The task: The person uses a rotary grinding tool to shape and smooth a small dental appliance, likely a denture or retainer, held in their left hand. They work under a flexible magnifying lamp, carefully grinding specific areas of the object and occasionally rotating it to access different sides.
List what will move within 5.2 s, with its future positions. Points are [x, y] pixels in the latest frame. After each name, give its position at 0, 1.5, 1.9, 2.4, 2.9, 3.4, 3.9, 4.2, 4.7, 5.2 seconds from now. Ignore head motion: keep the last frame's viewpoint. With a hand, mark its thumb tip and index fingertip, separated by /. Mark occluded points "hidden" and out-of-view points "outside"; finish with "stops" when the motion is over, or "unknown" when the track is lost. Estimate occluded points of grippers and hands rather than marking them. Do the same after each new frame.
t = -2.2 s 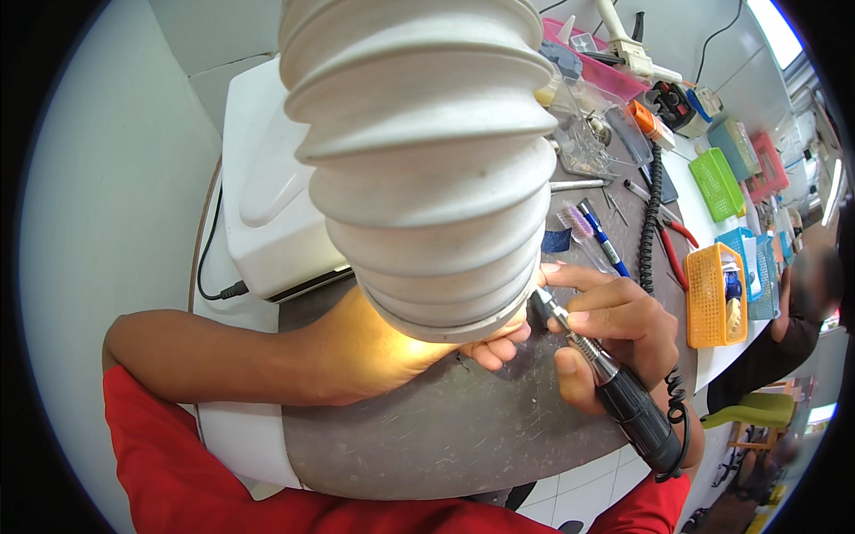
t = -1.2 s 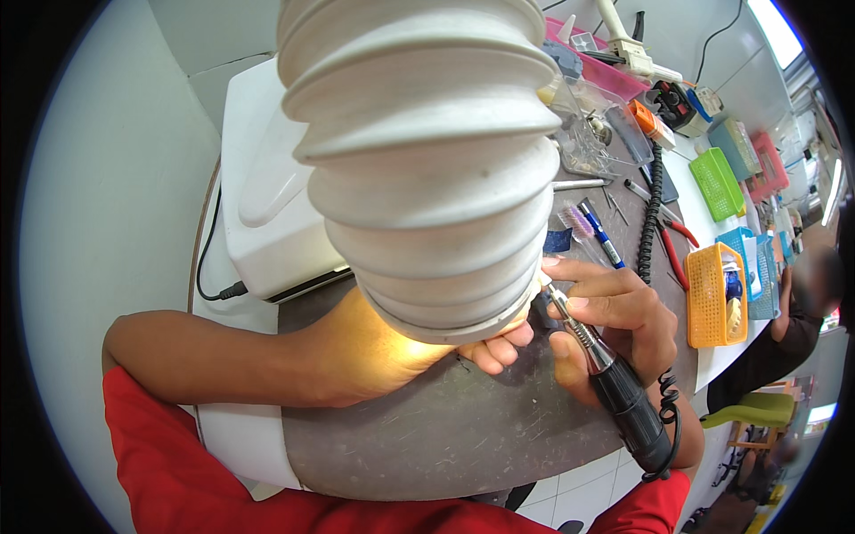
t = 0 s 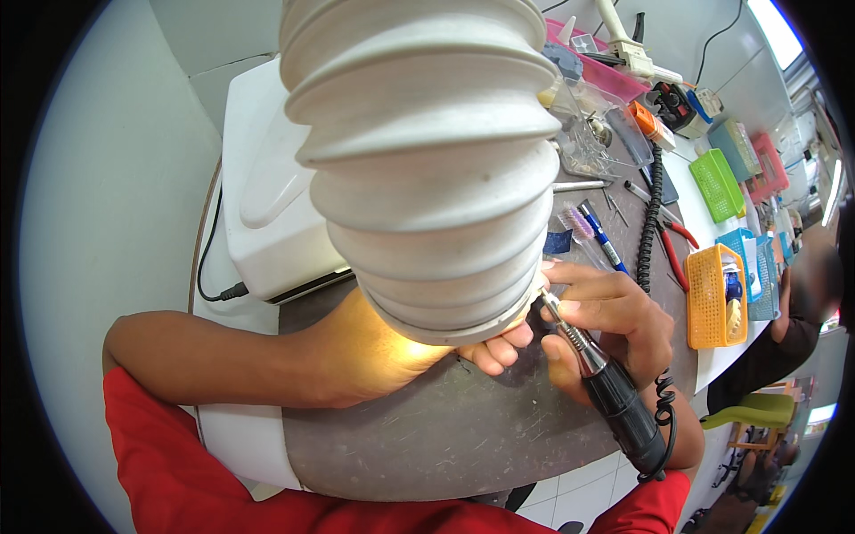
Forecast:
black rotary grinding handpiece: [608, 388] [618, 396] [645, 377] [726, 256] [658, 260] [649, 266] [659, 274] stops
white dental bridge: hidden hidden hidden [512, 276] [503, 271] [511, 260] [517, 268] [518, 259] [516, 265] [515, 271]
purple toothbrush: [593, 248] [593, 248] [593, 248] [593, 248] [593, 248] [593, 248] [631, 296] [633, 350] [606, 368] [627, 389]
left hand: [504, 309]/[520, 286] [504, 312]/[519, 279] [505, 314]/[516, 283] [515, 293]/[519, 273] [506, 286]/[518, 262] [516, 290]/[526, 244] [526, 296]/[530, 257] [521, 290]/[526, 257] [522, 297]/[533, 265] [516, 280]/[529, 265]
right hand: [539, 336]/[566, 308] [555, 354]/[575, 312] [575, 320]/[608, 289] [701, 231]/[694, 248] [648, 294]/[665, 270] [645, 291]/[663, 265] [624, 287]/[629, 272] [622, 322]/[620, 308] [619, 321]/[616, 294] [613, 356]/[617, 317]

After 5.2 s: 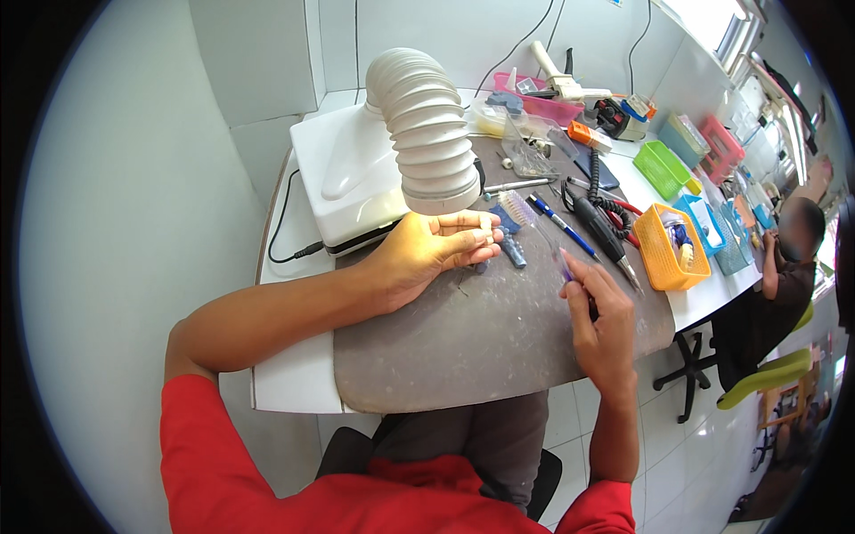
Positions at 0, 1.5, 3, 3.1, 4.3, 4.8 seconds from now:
white dental bridge: [486, 231] [491, 238] hidden hidden hidden [506, 231]
blue dental arch model: [512, 248] [512, 248] [486, 237] [487, 234] [482, 237] [490, 240]
purple toothbrush: [554, 250] [556, 229] hidden hidden [522, 204] [522, 204]
left hand: [487, 233]/[496, 229] [491, 236]/[492, 232] [471, 223]/[474, 207] [471, 223]/[475, 208] [482, 236]/[479, 206] [487, 235]/[484, 208]
right hand: [573, 284]/[565, 252] [554, 235]/[554, 206] [510, 242]/[510, 222] [511, 240]/[511, 221] [531, 255]/[530, 247] [509, 241]/[506, 238]

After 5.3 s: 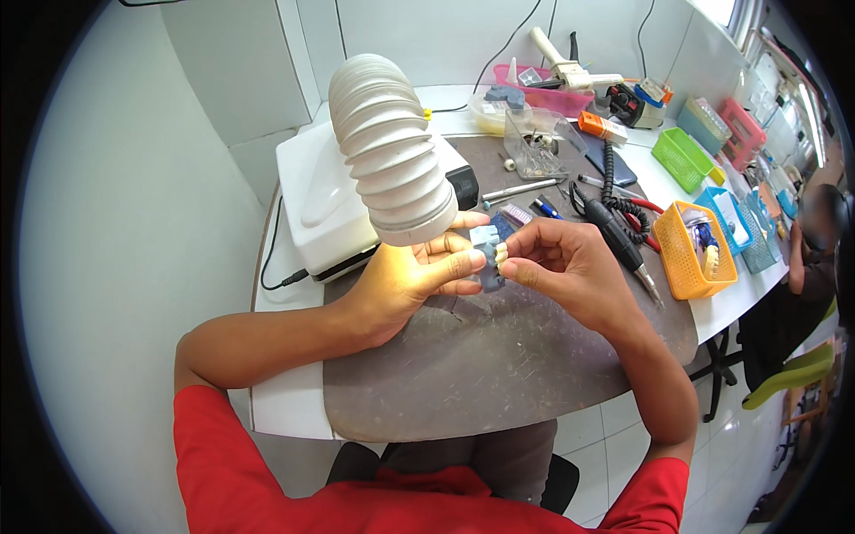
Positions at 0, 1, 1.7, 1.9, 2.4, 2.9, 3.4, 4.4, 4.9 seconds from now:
white dental bridge: [501, 255] [500, 256] [501, 262] [502, 268] [502, 243] [492, 256] [494, 263] [502, 269] [495, 278]
blue dental arch model: [486, 259] [488, 262] [487, 267] [489, 270] [502, 255] [492, 263] [497, 269] [494, 271] [501, 269]
left hand: [482, 258]/[483, 224] [479, 254]/[482, 226] [485, 253]/[494, 227] [488, 260]/[495, 227] [479, 256]/[480, 229] [475, 288]/[479, 241] [479, 289]/[485, 259] [484, 298]/[488, 258] [475, 291]/[485, 274]
right hand: [505, 267]/[505, 261] [504, 264]/[507, 267] [511, 255]/[508, 262] [508, 261]/[507, 267] [507, 280]/[521, 248] [506, 286]/[509, 250] [509, 294]/[511, 254] [513, 297]/[513, 258] [616, 243]/[626, 221]

